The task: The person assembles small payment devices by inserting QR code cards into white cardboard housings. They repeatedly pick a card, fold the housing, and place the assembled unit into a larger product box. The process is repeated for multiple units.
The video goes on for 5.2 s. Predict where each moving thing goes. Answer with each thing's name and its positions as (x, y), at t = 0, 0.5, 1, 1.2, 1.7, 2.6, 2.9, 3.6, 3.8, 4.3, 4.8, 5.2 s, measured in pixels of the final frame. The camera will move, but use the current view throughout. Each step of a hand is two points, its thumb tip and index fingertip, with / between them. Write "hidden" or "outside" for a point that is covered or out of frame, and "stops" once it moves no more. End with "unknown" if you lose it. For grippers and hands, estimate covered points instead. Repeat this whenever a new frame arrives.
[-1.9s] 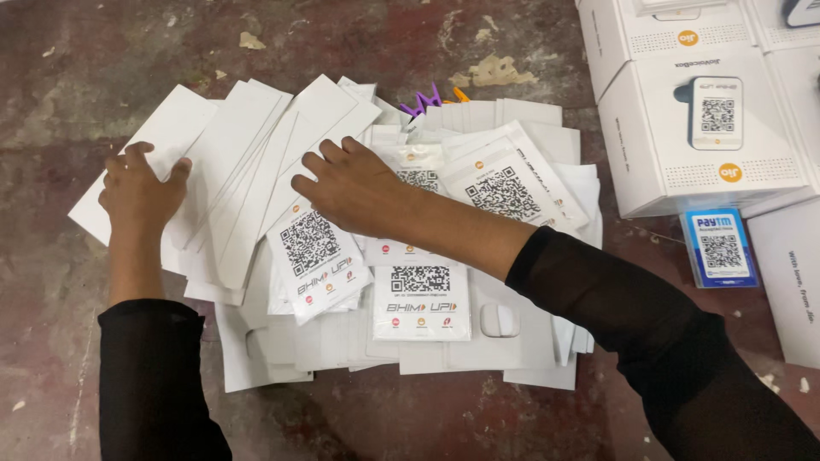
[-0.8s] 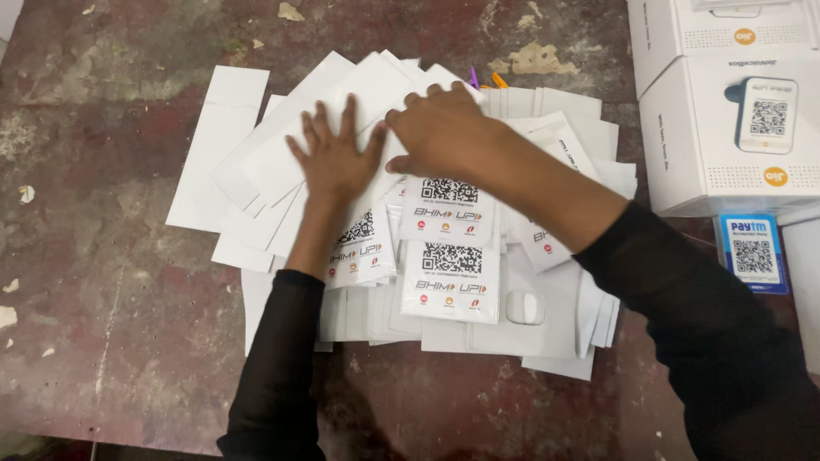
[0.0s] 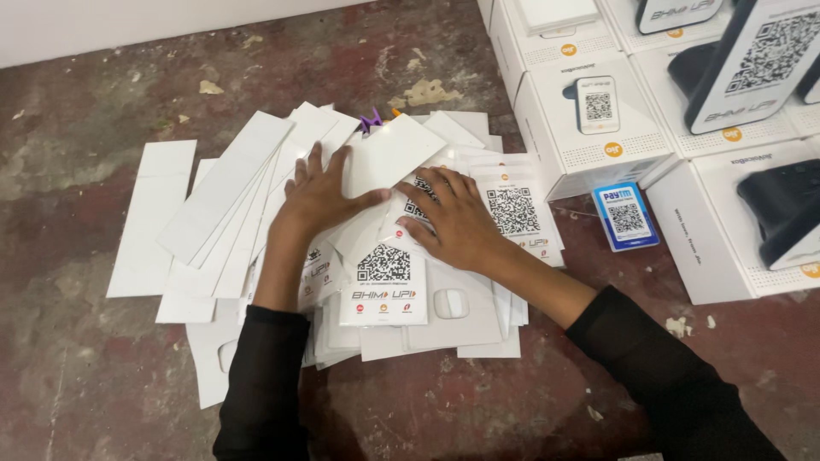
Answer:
stack of white cardboard strips: (382, 159) (385, 166) (369, 168) (350, 167) (320, 158) (319, 153) (310, 150) (344, 137) (325, 138) (381, 105) (405, 127) (409, 115)
left hand: (389, 200)/(349, 147) (389, 241)/(352, 171) (347, 225)/(324, 154) (315, 232)/(297, 159) (336, 204)/(288, 169) (331, 179)/(272, 156) (330, 184)/(265, 154) (256, 143)/(262, 152) (252, 123)/(267, 114) (330, 142)/(324, 112) (380, 163)/(353, 136) (393, 164)/(373, 147)
right hand: (405, 225)/(404, 185) (404, 224)/(403, 186) (406, 223)/(403, 186) (406, 222)/(403, 185) (369, 271)/(371, 221) (326, 295)/(331, 260) (353, 287)/(353, 270) (393, 244)/(402, 225) (373, 250)/(379, 231) (414, 164)/(431, 101) (412, 191)/(431, 113) (416, 185)/(425, 127)

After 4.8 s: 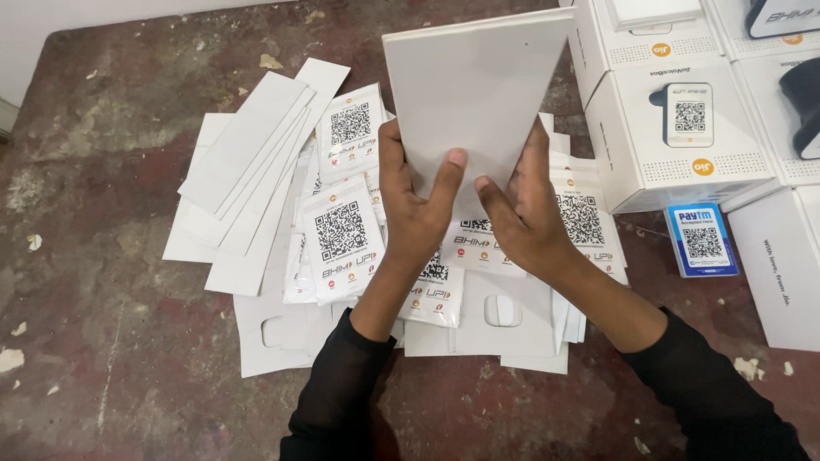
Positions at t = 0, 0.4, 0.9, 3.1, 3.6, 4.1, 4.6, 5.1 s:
stack of white cardboard strips: (471, 115) (476, 103) (454, 93) hidden hidden (656, 1) stops
left hand: (455, 152)/(429, 120) (467, 154)/(447, 133) (455, 147)/(432, 123) (619, 76)/(620, 37) (617, 85)/(623, 37) (487, 147)/(479, 100) (256, 154)/(225, 130) (280, 167)/(251, 164)
right hand: (480, 184)/(514, 101) (483, 178)/(503, 116) (464, 184)/(499, 109) unknown

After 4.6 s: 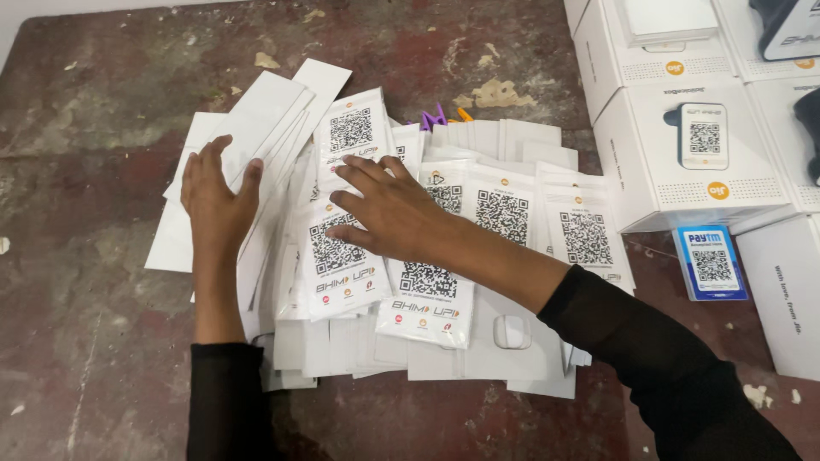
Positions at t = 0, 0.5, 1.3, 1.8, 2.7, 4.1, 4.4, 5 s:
stack of white cardboard strips: (250, 141) (262, 163) (258, 176) (262, 176) (257, 134) (476, 169) stops
left hand: (261, 166)/(228, 141) (283, 178)/(253, 173) (288, 193)/(210, 170) (288, 197)/(219, 175) (235, 168)/(204, 142) (295, 212)/(241, 193) (294, 212)/(248, 191) (297, 193)/(236, 156)
right hand: (334, 235)/(337, 194) (332, 219)/(331, 190) (334, 218)/(332, 193) (334, 217)/(332, 192) (343, 210)/(340, 188) (494, 217)/(498, 184) (490, 221)/(496, 187) (488, 225)/(493, 190)

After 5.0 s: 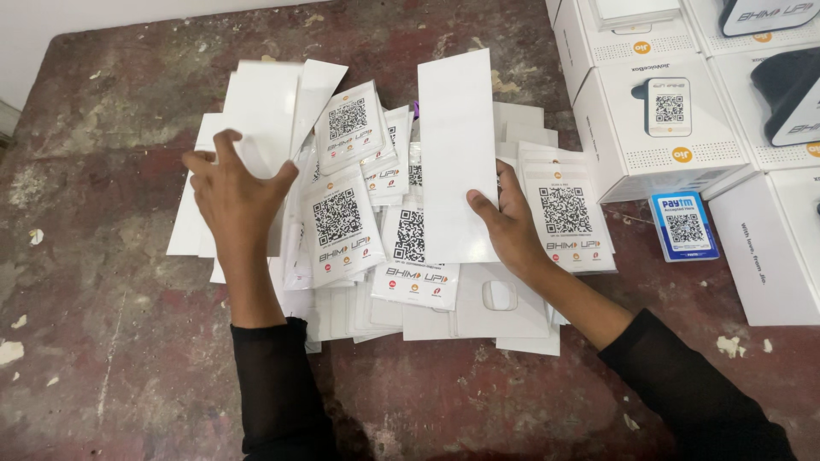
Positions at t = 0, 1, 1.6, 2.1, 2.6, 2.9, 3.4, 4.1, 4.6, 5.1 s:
stack of white cardboard strips: (459, 156) (485, 132) (479, 132) (491, 142) (492, 131) (462, 106) (471, 89) outside outside outside
left hand: (292, 173)/(235, 139) (467, 194)/(428, 137) (463, 199)/(434, 157) (466, 196)/(438, 162) (456, 186)/(444, 158) (453, 184)/(443, 185) (472, 197)/(456, 165) (534, 131)/(548, 105) (619, 44)/(617, 1) (619, 49)/(617, 25)
right hand: (467, 192)/(472, 163) (491, 193)/(505, 161) (476, 203)/(496, 158) (477, 200)/(506, 150) (465, 206)/(492, 152) (439, 228)/(515, 130) (450, 225)/(512, 106) outside outside outside

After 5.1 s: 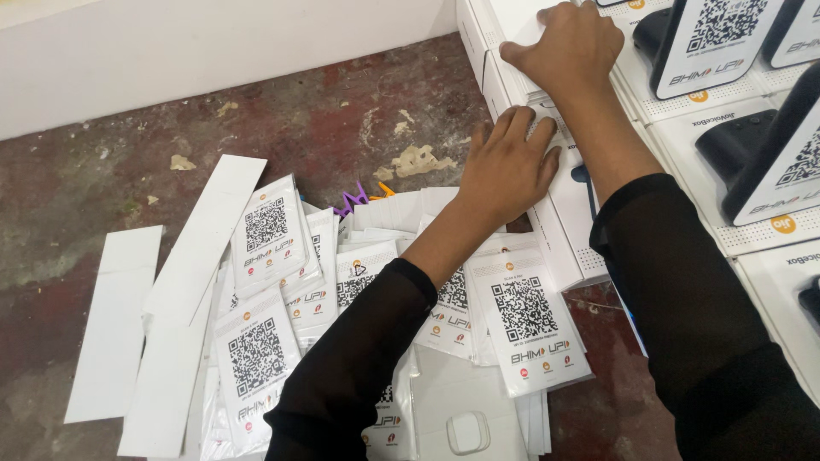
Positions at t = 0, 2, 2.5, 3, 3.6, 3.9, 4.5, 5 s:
bunch of white cardboard strips: (190, 305) (190, 305) (190, 305) (192, 293) (177, 320) (148, 317) (202, 306) (223, 315)
white cardboard strip: (114, 323) (114, 323) (114, 323) (114, 323) (114, 323) (114, 323) (114, 323) (115, 343)
left hand: (554, 154)/(548, 129) (545, 157)/(543, 122) (280, 232)/(263, 211) (194, 355)/(158, 331) (181, 378)/(161, 379) (127, 388)/(118, 393) (201, 413)/(191, 406) (94, 388)/(42, 393)

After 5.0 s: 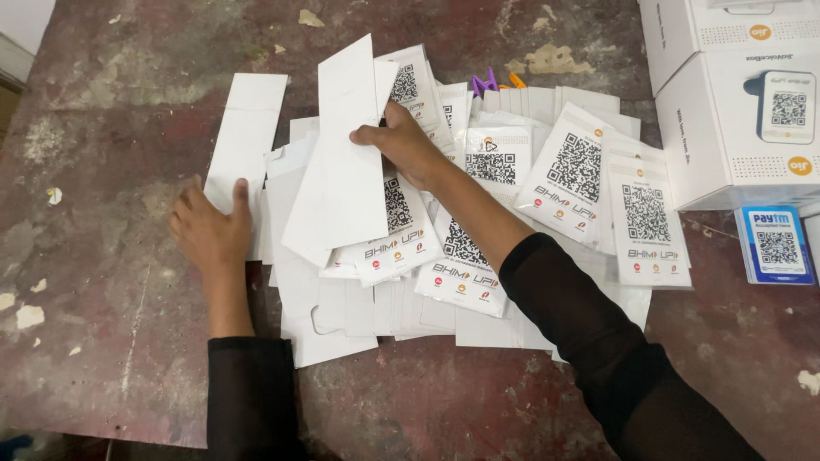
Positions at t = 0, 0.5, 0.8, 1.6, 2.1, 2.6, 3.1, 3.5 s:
bunch of white cardboard strips: (346, 151) (346, 151) (363, 138) (736, 48) (697, 76) (706, 76) (692, 60) (691, 70)
white cardboard strip: (243, 160) (240, 150) (323, 119) (666, 42) (633, 72) (644, 71) (634, 56) (631, 65)
left hand: (244, 180)/(198, 176) (236, 188)/(195, 185) (314, 172)/(305, 156) (719, 132)/(659, 13) (702, 146)/(642, 43) (686, 140)/(645, 70) (657, 126)/(632, 66) (654, 132)/(643, 75)
right hand: (354, 133)/(358, 109) (356, 133)/(358, 111) (372, 96)/(363, 93) (722, 113)/(770, 10) (668, 136)/(749, 47) (652, 138)/(738, 49) (631, 136)/(730, 38) (632, 145)/(735, 46)

